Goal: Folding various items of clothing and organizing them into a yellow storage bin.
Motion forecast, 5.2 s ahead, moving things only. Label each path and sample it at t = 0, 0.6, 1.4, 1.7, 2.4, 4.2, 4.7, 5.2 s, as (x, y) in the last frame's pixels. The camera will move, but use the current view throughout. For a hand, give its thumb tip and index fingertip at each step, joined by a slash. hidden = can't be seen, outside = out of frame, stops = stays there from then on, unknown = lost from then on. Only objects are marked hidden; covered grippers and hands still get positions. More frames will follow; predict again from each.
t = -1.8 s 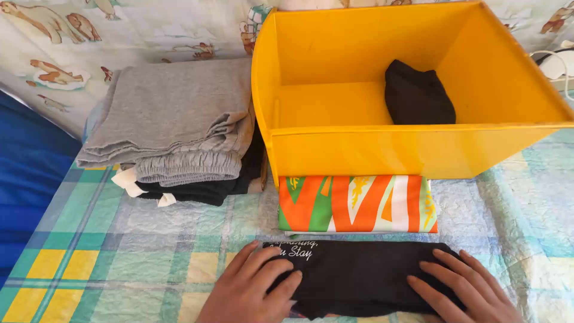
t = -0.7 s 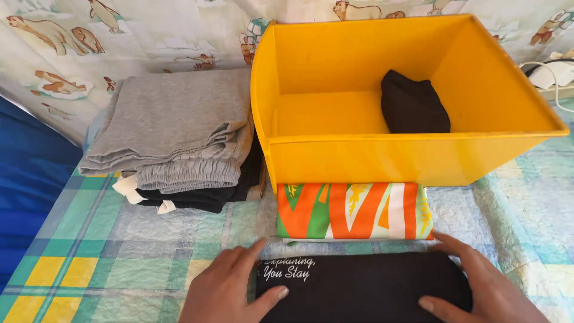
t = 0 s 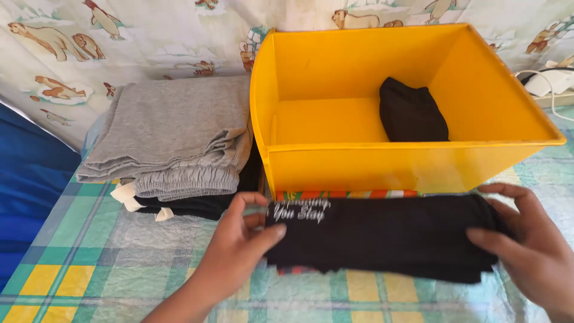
black shirt with white lettering: (381, 233) (367, 216) (366, 215) (360, 214) (368, 196) stops
black shorts with colorful trim: (413, 115) (413, 115) (413, 115) (413, 115) (413, 115) (379, 144) (357, 160) (362, 162)
left hand: (280, 228)/(270, 210) (284, 212)/(259, 224) (318, 251)/(319, 221) (340, 243)/(342, 217) (340, 220)/(348, 201) unknown
right hand: (474, 234)/(483, 189) (453, 204)/(464, 189) (393, 263)/(390, 208) (387, 238)/(377, 206) (356, 215)/(351, 199) (353, 109)/(369, 93) (348, 153)/(348, 149) (364, 167)/(341, 168)

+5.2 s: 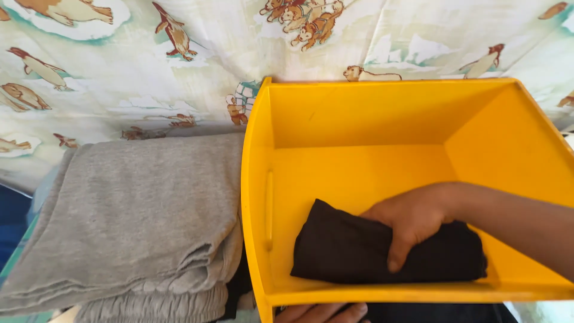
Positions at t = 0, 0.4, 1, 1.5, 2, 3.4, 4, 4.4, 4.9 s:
black shorts with colorful trim: (386, 249) (473, 195) outside outside outside outside outside outside outside
left hand: (337, 322)/(363, 304) outside outside outside outside outside outside outside outside
right hand: (395, 274)/(360, 257) (478, 234)/(438, 196) outside outside outside outside unknown

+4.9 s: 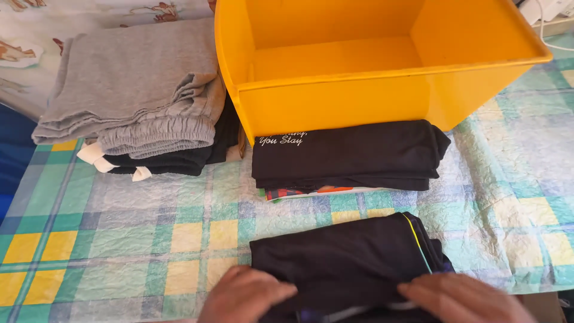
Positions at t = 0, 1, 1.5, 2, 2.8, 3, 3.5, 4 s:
black shorts with colorful trim: (348, 271) (344, 254) (339, 251) (343, 252) (360, 178) (348, 145) (340, 146) (343, 146)
left hand: (286, 316)/(295, 282) (270, 263)/(243, 282) (346, 291)/(336, 226) (294, 257)/(288, 214) (278, 204)/(297, 165) (276, 146)/(293, 135) (263, 145)/(271, 147) (305, 203)/(315, 148)
right hand: (427, 318)/(400, 287) (395, 243)/(373, 216) (353, 277)/(345, 224) (380, 249)/(359, 213) (435, 197)/(414, 159) (420, 135)/(404, 129) (422, 149)/(391, 134) (380, 201)/(368, 139)

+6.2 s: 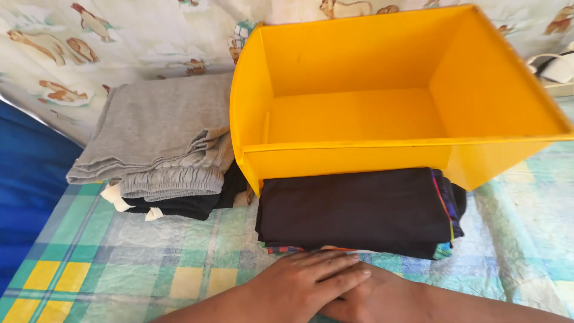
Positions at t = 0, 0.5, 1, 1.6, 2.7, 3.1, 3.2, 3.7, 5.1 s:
gray sweatpants: (160, 133) (160, 133) (160, 133) (160, 133) (160, 133) (160, 133) (160, 133) (152, 135) outside
left hand: outside/(370, 267) outside/(366, 262) (318, 299)/(321, 259) (285, 231)/(287, 204) (206, 186)/(165, 133) (175, 188)/(176, 119) (171, 182)/(175, 123) (186, 185)/(182, 118) outside

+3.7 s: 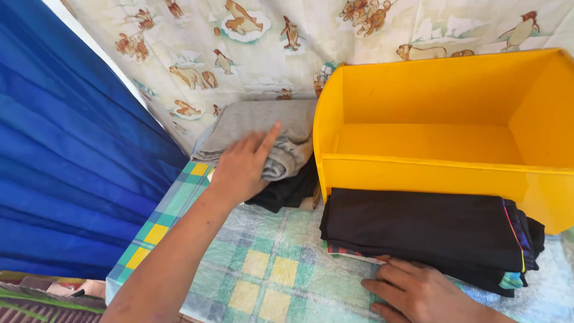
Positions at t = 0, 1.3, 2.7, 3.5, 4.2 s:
gray sweatpants: (262, 135) (243, 14) (383, 136) (383, 144) (387, 144)
left hand: (268, 181)/(279, 127) outside (347, 119)/(358, 83) (336, 141)/(344, 137) (348, 144)/(363, 109)
right hand: (370, 305)/(361, 285) (430, 296)/(396, 276) (415, 156)/(437, 131) (432, 194)/(417, 120) (433, 167)/(413, 105)

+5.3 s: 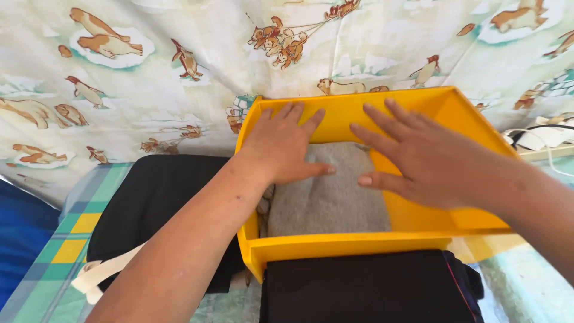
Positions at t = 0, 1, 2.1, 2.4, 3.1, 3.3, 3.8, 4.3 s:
left hand: (336, 170)/(323, 109) outside/(346, 282) (184, 300)/(192, 246) (191, 312)/(173, 239) (102, 303)/(98, 254) (98, 294)/(95, 265) (126, 297)/(108, 247) (180, 292)/(169, 253)
right hand: (361, 183)/(352, 127) (388, 321)/(360, 281) outside outside outside outside outside outside

